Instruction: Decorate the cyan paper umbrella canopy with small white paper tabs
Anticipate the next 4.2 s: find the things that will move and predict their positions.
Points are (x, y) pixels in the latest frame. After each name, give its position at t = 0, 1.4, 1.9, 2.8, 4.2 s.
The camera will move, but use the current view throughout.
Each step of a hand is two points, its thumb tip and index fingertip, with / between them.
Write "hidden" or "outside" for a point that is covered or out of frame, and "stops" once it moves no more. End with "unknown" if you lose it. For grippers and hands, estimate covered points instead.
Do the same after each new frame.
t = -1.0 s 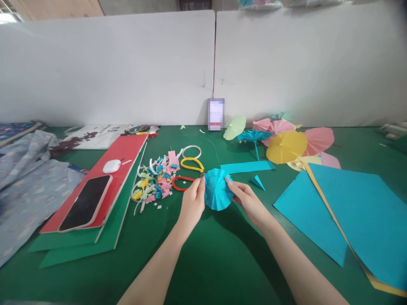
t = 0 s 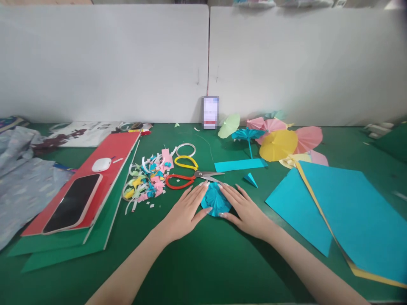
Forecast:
small cyan pleated paper disc: (216, 199) (220, 219) stops
cyan paper umbrella canopy: (251, 180) (251, 180) (251, 180) hidden (229, 206)
right hand: (220, 216)/(217, 188) (224, 234)/(219, 202) (224, 234)/(219, 203) (240, 177)/(230, 177) (226, 182)/(219, 182)

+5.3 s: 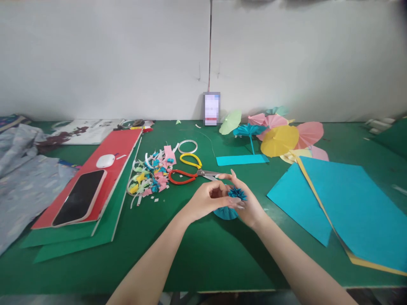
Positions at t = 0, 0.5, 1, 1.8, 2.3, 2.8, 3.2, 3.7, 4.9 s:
cyan paper umbrella canopy: (237, 196) (236, 193) (233, 199) (229, 192) (227, 186) (226, 181) (221, 182) (219, 178) (217, 180)
left hand: (237, 201)/(222, 199) (230, 189)/(224, 203) (234, 201)/(223, 205) (223, 191)/(222, 192) (219, 187)/(218, 190) (220, 185)/(218, 186) (212, 185)/(215, 178) (213, 176)/(211, 178) (207, 172)/(203, 165)
right hand: (230, 175)/(220, 179) (230, 174)/(222, 179) (230, 173)/(223, 181) (215, 198)/(218, 177) (222, 188)/(217, 175) (225, 178)/(222, 172) (226, 177)/(222, 175) (226, 180)/(222, 175) (221, 191)/(218, 174)

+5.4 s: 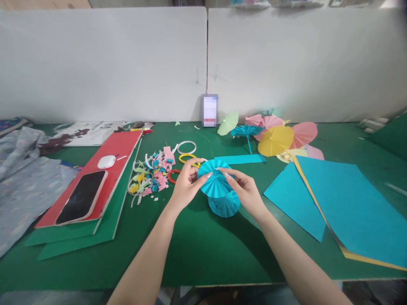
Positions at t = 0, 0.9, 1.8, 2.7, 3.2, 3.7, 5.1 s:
cyan paper umbrella canopy: (215, 178) (217, 181) (220, 185) (220, 186) (222, 185) (214, 180) (199, 228)
left hand: (211, 175)/(204, 162) (212, 177)/(207, 165) (214, 177)/(212, 166) (223, 189)/(215, 158) (224, 190)/(216, 158) (216, 177)/(216, 166) (185, 221)/(172, 240)
right hand: (225, 175)/(217, 171) (222, 178)/(221, 169) (219, 181)/(221, 171) (218, 181)/(222, 171) (220, 180)/(225, 171) (240, 167)/(229, 164) (226, 219)/(220, 200)

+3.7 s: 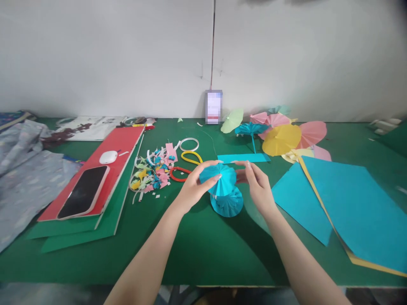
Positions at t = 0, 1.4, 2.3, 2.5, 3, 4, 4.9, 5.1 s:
small cyan pleated paper disc: (227, 202) (228, 202) (258, 174) stops
cyan paper umbrella canopy: (218, 179) (201, 227) (210, 217) stops
left hand: (220, 176)/(220, 164) (187, 219)/(174, 239) (195, 174)/(192, 171) (202, 166)/(200, 160) (205, 178)/(201, 160) (195, 167)/(193, 158) (198, 147)/(195, 141) (203, 143)/(200, 138)
right hand: (245, 166)/(233, 163) (229, 219)/(223, 199) (231, 169)/(231, 158) (222, 167)/(222, 156) (228, 169)/(228, 160) (228, 168)/(227, 161) (217, 176)/(216, 166) (224, 166)/(224, 158)

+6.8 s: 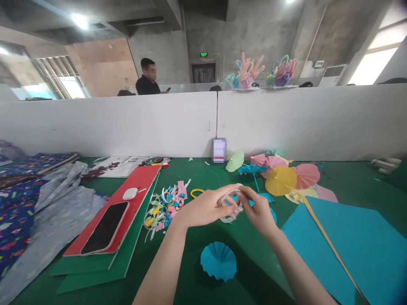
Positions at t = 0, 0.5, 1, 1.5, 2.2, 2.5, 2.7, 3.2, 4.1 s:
white tape roll: (230, 206) (221, 212) (233, 200) (236, 202) (238, 199) (238, 198) (236, 196) (234, 195) (216, 211)
left hand: (235, 208)/(242, 185) (232, 209)/(243, 187) (245, 224)/(244, 205) (248, 223)/(243, 202) (249, 217)/(241, 199) (247, 215)/(234, 199) (243, 210)/(232, 183) (227, 182)/(230, 182) (218, 178)/(223, 178)
right hand: (236, 194)/(232, 189) (239, 189)/(231, 186) (243, 187)/(235, 182) (246, 189)/(237, 183) (249, 186)/(241, 180) (249, 186)/(240, 181) (247, 186)/(240, 181) (245, 181)/(241, 179) (230, 192)/(227, 214)

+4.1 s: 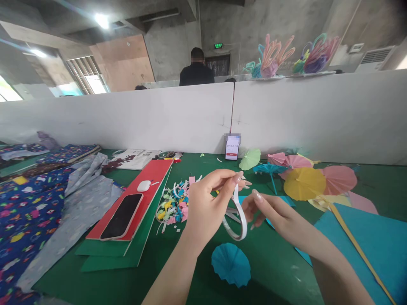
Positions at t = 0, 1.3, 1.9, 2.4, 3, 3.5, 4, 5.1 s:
white tape roll: (235, 217) (270, 182) (290, 177) (266, 176) (267, 181) (270, 178) (279, 179) (271, 194)
red and yellow handled scissors: (229, 212) (219, 207) (218, 196) (220, 170) (237, 175) (201, 160) (218, 187) (235, 206)
left hand: (239, 178)/(243, 178) (215, 202)/(215, 196) (215, 198)/(213, 193) (223, 179)/(216, 178) (241, 208)/(239, 184) (211, 171)/(212, 163) (200, 199)/(204, 195) (212, 210)/(222, 205)
right hand: (250, 195)/(246, 218) (267, 195)/(255, 188) (289, 185)/(275, 174) (255, 187)/(249, 182) (252, 196)/(245, 184) (273, 192)/(255, 186) (283, 192)/(263, 185) (275, 222)/(265, 242)

